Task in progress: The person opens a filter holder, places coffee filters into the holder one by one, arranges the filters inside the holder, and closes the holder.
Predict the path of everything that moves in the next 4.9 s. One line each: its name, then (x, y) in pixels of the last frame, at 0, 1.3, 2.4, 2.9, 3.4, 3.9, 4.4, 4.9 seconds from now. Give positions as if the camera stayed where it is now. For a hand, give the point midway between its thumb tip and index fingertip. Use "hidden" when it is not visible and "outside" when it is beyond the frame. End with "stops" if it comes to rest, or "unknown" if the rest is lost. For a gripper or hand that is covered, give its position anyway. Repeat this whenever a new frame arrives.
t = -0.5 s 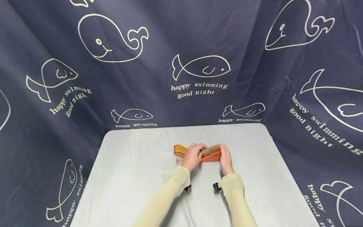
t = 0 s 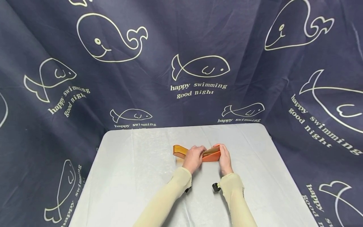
left hand: (208, 152) (209, 153) (185, 149) (186, 149) (196, 147) (206, 147) (214, 146) (216, 146)

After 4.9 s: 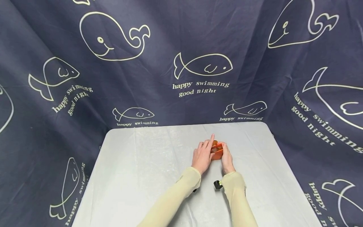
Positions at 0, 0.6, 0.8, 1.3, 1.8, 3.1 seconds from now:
orange coffee filter holder with hinged lid: (216, 154) (217, 154) (216, 154) (212, 154) (208, 154) (188, 153)
left hand: (218, 144) (219, 147) (218, 148) (208, 152) (200, 156) (181, 156)
right hand: (225, 144) (226, 143) (225, 142) (223, 143) (222, 143) (199, 143)

